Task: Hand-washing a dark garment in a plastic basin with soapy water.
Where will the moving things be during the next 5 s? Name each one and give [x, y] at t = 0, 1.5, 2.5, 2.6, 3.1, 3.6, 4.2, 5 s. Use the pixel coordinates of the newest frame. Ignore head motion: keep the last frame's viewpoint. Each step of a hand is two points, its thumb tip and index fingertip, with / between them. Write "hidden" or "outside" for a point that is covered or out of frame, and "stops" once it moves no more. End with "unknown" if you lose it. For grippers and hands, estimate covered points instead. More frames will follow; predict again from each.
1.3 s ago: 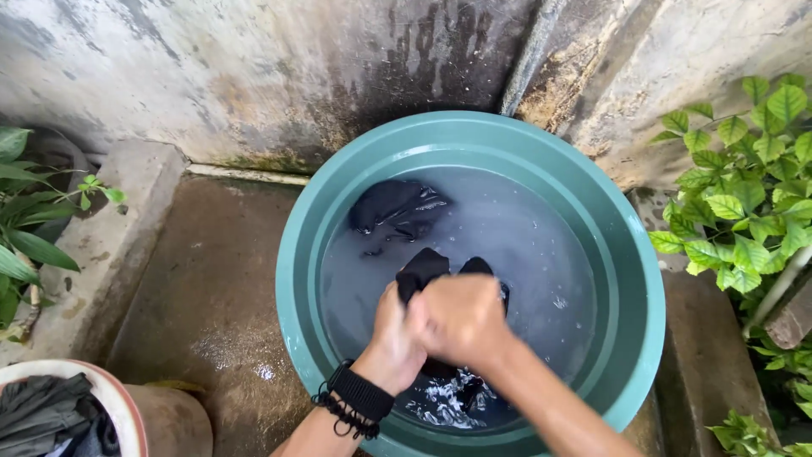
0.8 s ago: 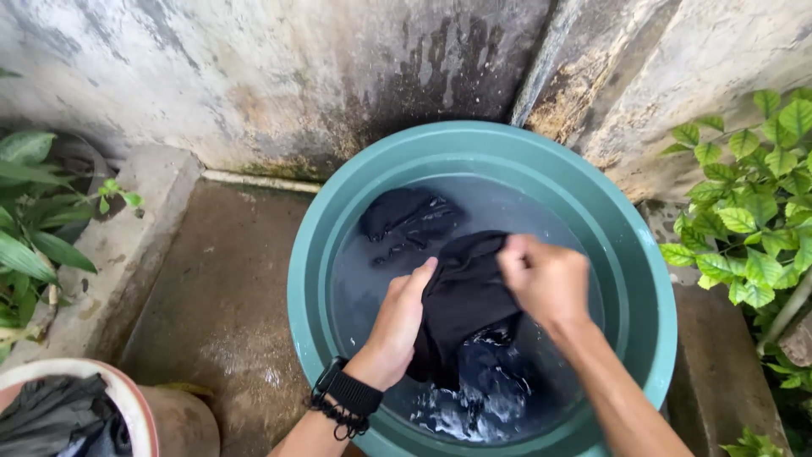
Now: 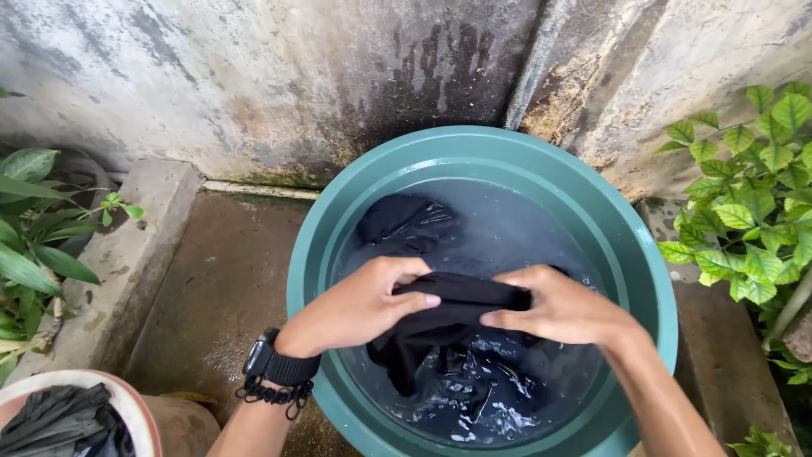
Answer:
black garment: [450, 317] [468, 330] [452, 312] [451, 269] [442, 289] [444, 280] [488, 300] [478, 290]
left hand: [439, 306]/[438, 299] [444, 266]/[468, 268] [436, 256]/[459, 265] [429, 259]/[443, 265] [428, 258]/[448, 264] [432, 251]/[457, 251] [447, 342]/[444, 311] [401, 229]/[422, 253]
right hand: [482, 329]/[473, 301] [452, 272]/[471, 300] [451, 260]/[471, 285] [436, 285]/[459, 309] [446, 273]/[467, 298] [441, 282]/[465, 311] [511, 258]/[498, 254] [518, 274]/[512, 283]

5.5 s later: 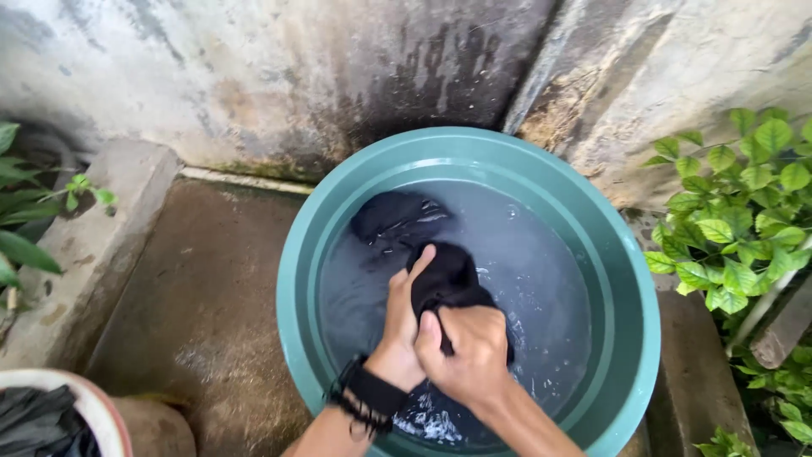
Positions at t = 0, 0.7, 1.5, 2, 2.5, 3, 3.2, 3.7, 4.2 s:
black garment: [450, 286] [441, 269] [453, 290] [459, 262] [439, 305] [481, 308] [472, 284] [451, 315] [455, 320]
left hand: [437, 252]/[459, 273] [448, 270]/[466, 277] [439, 267]/[463, 277] [387, 219]/[367, 253] [408, 277]/[385, 230] [464, 303]/[475, 289] [450, 277]/[463, 261] [428, 311]/[413, 297] [406, 291]/[415, 281]
right hand: [442, 299]/[459, 324] [455, 273]/[467, 297] [461, 262]/[467, 285] [478, 262]/[478, 229] [486, 309]/[472, 282] [492, 336]/[490, 297] [499, 318]/[491, 283] [465, 308]/[467, 271] [484, 286]/[475, 266]

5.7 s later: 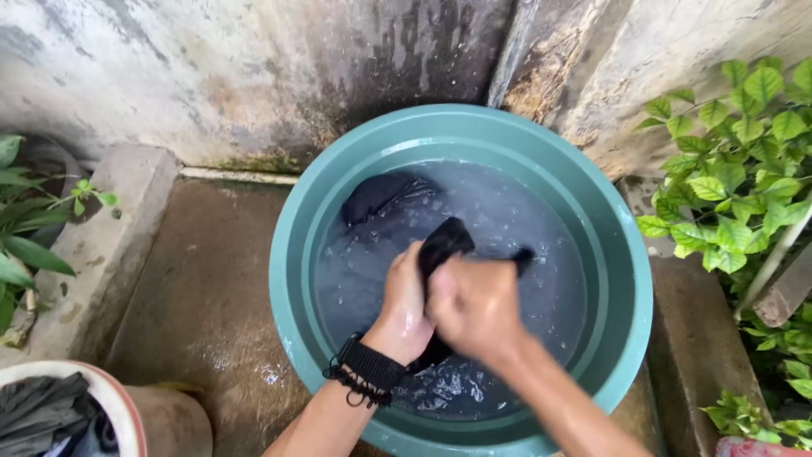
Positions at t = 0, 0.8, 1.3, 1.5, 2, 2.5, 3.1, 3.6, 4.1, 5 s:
black garment: [439, 260] [435, 283] [454, 282] [453, 286] [459, 279] [441, 287] [456, 282] [438, 255] [458, 269] [450, 139]
left hand: [427, 242]/[453, 250] [409, 245]/[437, 246] [471, 310]/[459, 214] [464, 277]/[456, 272] [402, 229]/[397, 260] [429, 257]/[459, 255] [435, 262]/[464, 251] [432, 253]/[466, 245] [447, 249]/[473, 240] [432, 16]/[447, 6]
right hand: [439, 263]/[457, 286] [452, 225]/[465, 249] [463, 270]/[451, 271] [472, 315]/[464, 279] [503, 248]/[488, 243] [450, 258]/[467, 276] [463, 232]/[476, 249] [451, 252]/[466, 270] [468, 204]/[479, 219] [486, 253]/[471, 242]

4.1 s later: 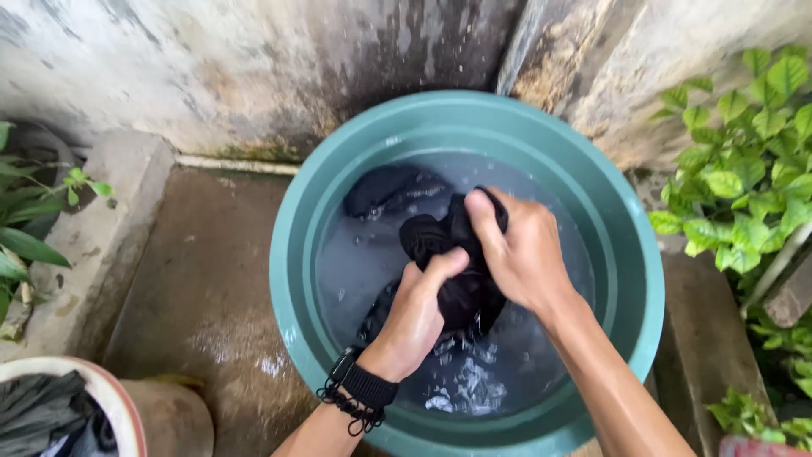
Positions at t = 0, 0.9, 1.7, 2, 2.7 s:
black garment: [459, 273] [452, 141] [474, 262] [470, 282] [458, 259]
left hand: [447, 253]/[474, 243] [437, 11]/[452, 1] [494, 304]/[468, 223] [451, 248]/[452, 231] [461, 230]/[461, 229]
right hand: [469, 207]/[480, 222] [488, 257]/[472, 246] [509, 278]/[461, 226] [597, 243]/[488, 229] [510, 253]/[508, 219]

